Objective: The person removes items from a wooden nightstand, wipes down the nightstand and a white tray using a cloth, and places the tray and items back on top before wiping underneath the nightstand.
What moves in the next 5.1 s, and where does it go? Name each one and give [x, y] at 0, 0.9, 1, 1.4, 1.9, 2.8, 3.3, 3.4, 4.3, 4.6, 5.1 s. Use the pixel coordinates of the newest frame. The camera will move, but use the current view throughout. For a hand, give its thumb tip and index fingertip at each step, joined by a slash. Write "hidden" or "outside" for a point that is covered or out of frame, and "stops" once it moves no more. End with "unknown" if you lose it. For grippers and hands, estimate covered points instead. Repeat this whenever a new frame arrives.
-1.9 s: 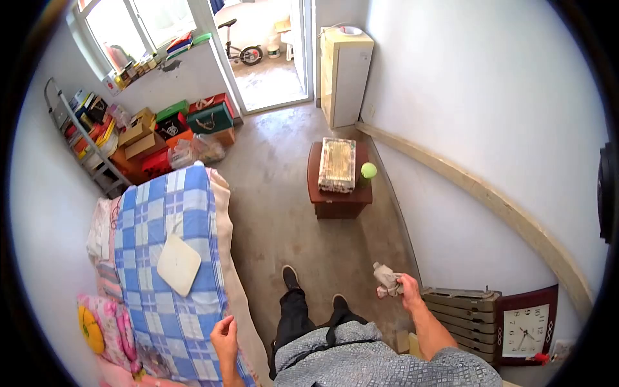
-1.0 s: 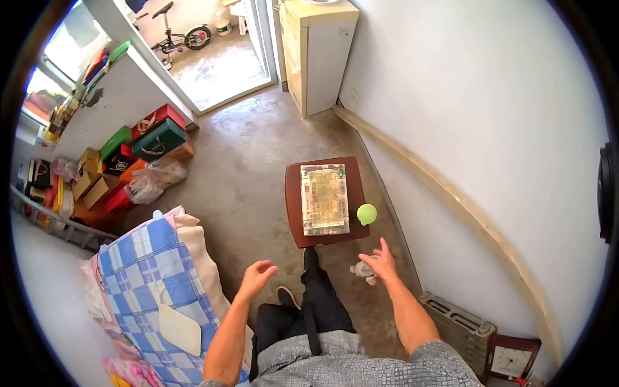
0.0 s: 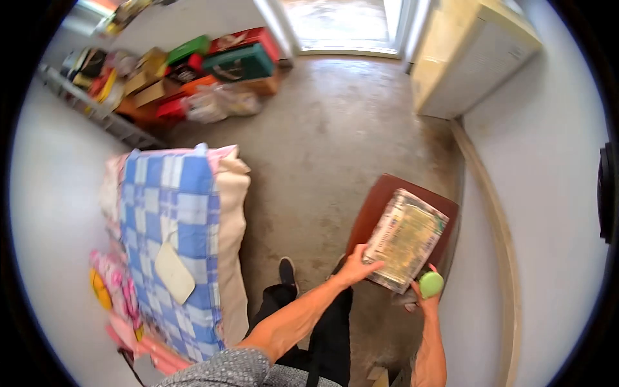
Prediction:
beige cleaning cloth: [405, 300] [402, 304] [402, 304] [418, 306] [453, 344] [474, 174] [481, 111] [471, 129] [435, 243] [434, 247] [422, 267]
newspaper-covered box: [404, 240] [379, 245] [378, 245] [374, 233] [474, 56] outside stops
green-lidded bottle: [429, 284] [419, 281] [424, 284] [448, 297] [492, 333] [522, 163] [519, 23] outside outside stops
left hand: [382, 262]/[368, 247] [362, 265]/[348, 253] [360, 267]/[346, 253] [355, 257]/[341, 243] [470, 56]/[456, 69] [506, 56]/[517, 57] [503, 36]/[509, 24] [490, 2]/outside outside [418, 74]/[420, 57] [414, 202]/[411, 188]
right hand: [410, 285]/[428, 266] [401, 284]/[417, 268] [404, 285]/[421, 271] [423, 300]/[448, 280] [461, 332]/[485, 311] [473, 173]/[490, 160] [492, 102]/[504, 123] [486, 122]/[497, 139] [431, 267]/[434, 264] [415, 255]/[430, 266] [432, 273]/[441, 273]

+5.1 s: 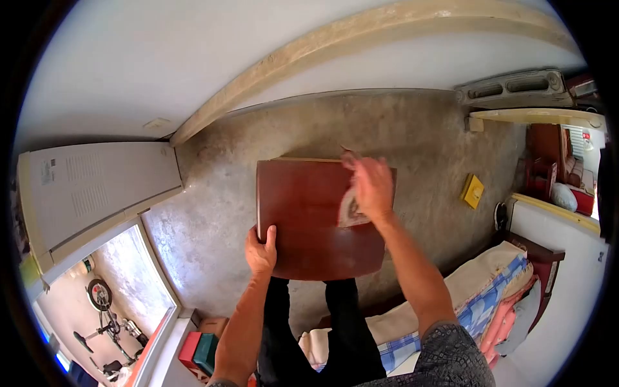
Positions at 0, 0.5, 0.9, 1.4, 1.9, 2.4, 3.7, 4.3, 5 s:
beige cleaning cloth: [352, 198] [363, 179] [306, 177] [401, 155] [279, 200] [296, 238] [283, 262] [334, 237] [386, 243]
left hand: [273, 227]/[259, 226] [275, 228]/[262, 230] [272, 228]/[262, 235] [273, 228]/[261, 233] [250, 232]/[255, 227] [243, 234]/[253, 229] [221, 258]/[242, 254] [264, 220]/[262, 222] [262, 221]/[259, 222]
right hand: [358, 175]/[356, 160] [348, 198]/[351, 175] [314, 158]/[314, 154] [409, 159]/[406, 157] [278, 231]/[273, 210] [288, 258]/[277, 242] [278, 281]/[265, 277] [328, 255]/[320, 242] [376, 259]/[380, 247]

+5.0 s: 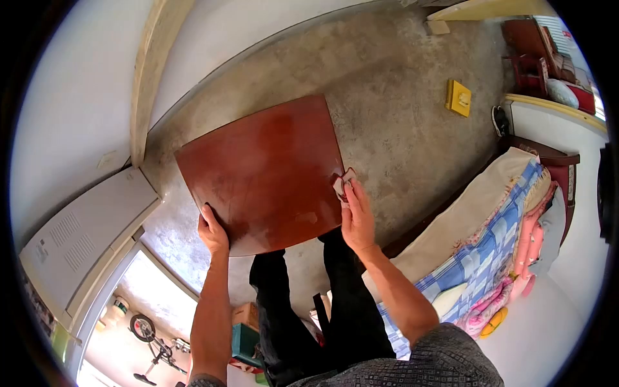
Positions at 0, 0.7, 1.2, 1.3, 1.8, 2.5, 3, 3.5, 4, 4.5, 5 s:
beige cleaning cloth: [343, 185] [326, 111] [294, 119] [236, 134] [296, 105] [274, 143] [206, 146] [217, 178] [343, 185] [353, 169] [355, 203]
red-brown wooden nightstand: [265, 177] [265, 177] [265, 177] [265, 177] [270, 180] [289, 192] stops
left hand: [205, 205]/[212, 206] [208, 205]/[209, 211] [208, 204]/[212, 212] [208, 205]/[212, 213] [211, 204]/[217, 216] [225, 201]/[217, 205] [216, 204]/[212, 202] [182, 223]/[183, 216] [224, 201]/[223, 208] [217, 202]/[220, 208] [219, 200]/[221, 207]
right hand: [339, 207]/[337, 192] [328, 122]/[333, 102] [274, 137]/[274, 113] [222, 162]/[214, 139] [307, 116]/[301, 96] [266, 157]/[258, 136] [211, 158]/[202, 149] [211, 213]/[209, 211] [331, 204]/[339, 184] [346, 189]/[346, 171] [346, 220]/[350, 204]

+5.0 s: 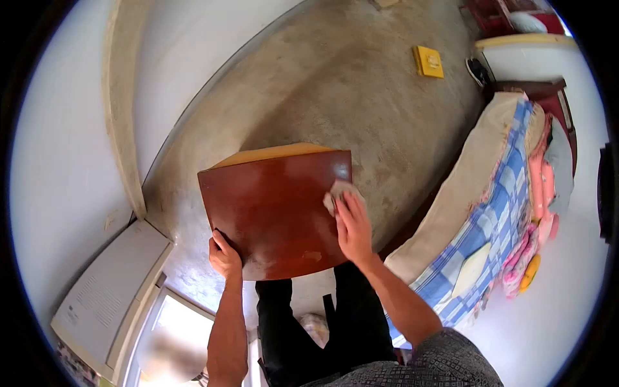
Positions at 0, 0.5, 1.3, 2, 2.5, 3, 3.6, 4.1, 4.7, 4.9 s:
beige cleaning cloth: [341, 197] [344, 183] [340, 183] [317, 174] [339, 157] [336, 159] [330, 194] [321, 192] [297, 162] [303, 161]
left hand: [216, 230]/[222, 235] [209, 232]/[196, 231] [302, 182]/[292, 167] [304, 183]/[288, 167] [306, 182]/[290, 165] [304, 181]/[287, 165] [303, 181]/[289, 165] [285, 178]/[272, 162] [281, 181]/[266, 163] [279, 181]/[263, 163]
right hand: [338, 216]/[336, 200] [343, 206]/[349, 188] [349, 191]/[336, 186] [319, 180]/[315, 178] [345, 176]/[338, 161] [341, 175]/[338, 158] [340, 205]/[329, 197] [332, 204]/[318, 197] [299, 168]/[294, 167] [306, 165]/[300, 164]

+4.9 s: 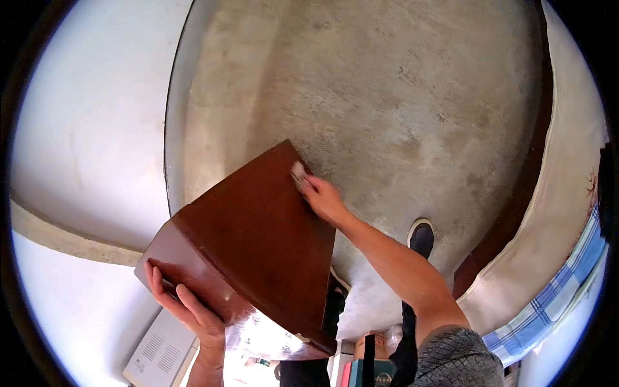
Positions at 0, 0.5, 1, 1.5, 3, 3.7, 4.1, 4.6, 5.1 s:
beige cleaning cloth: [299, 175] [326, 209] [278, 209] [294, 269] [322, 334] [167, 175] [280, 280] [154, 171] [302, 231]
red-brown wooden nightstand: [244, 253] [244, 253] [244, 253] [244, 253] [244, 253] [244, 253] [243, 264] [225, 217] [220, 212]
left hand: [177, 289]/[156, 267] [175, 287]/[153, 266] [175, 285]/[153, 265] [175, 281]/[151, 262] [177, 280]/[150, 265] [168, 278]/[144, 266] [170, 276]/[141, 264] [122, 226]/[108, 228] [123, 220]/[105, 219]
right hand: [302, 182]/[300, 180] [326, 219]/[323, 216] [292, 233]/[291, 214] [310, 288]/[303, 269] [322, 358]/[324, 330] [168, 208]/[183, 172] [269, 317]/[292, 275] [150, 202]/[167, 146] [282, 257]/[297, 222]

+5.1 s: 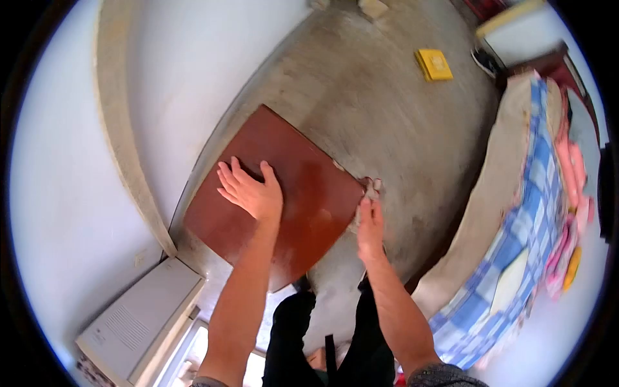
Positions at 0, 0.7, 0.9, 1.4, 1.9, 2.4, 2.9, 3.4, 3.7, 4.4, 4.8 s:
beige cleaning cloth: [369, 193] [365, 194] [313, 246] [347, 188] [335, 183] [327, 218] [304, 249] [347, 175] [347, 178] [347, 192] [324, 214]
left hand: [259, 165]/[232, 158] [273, 242]/[260, 219] stops
right hand: [364, 198]/[361, 193] [364, 205]/[355, 195] [313, 255]/[306, 244] [340, 198]/[347, 185] [336, 184]/[335, 177] [320, 226]/[328, 219] [304, 254]/[303, 249] [347, 182]/[344, 173] [344, 185]/[343, 179] [349, 196]/[346, 190] [328, 210]/[323, 209]

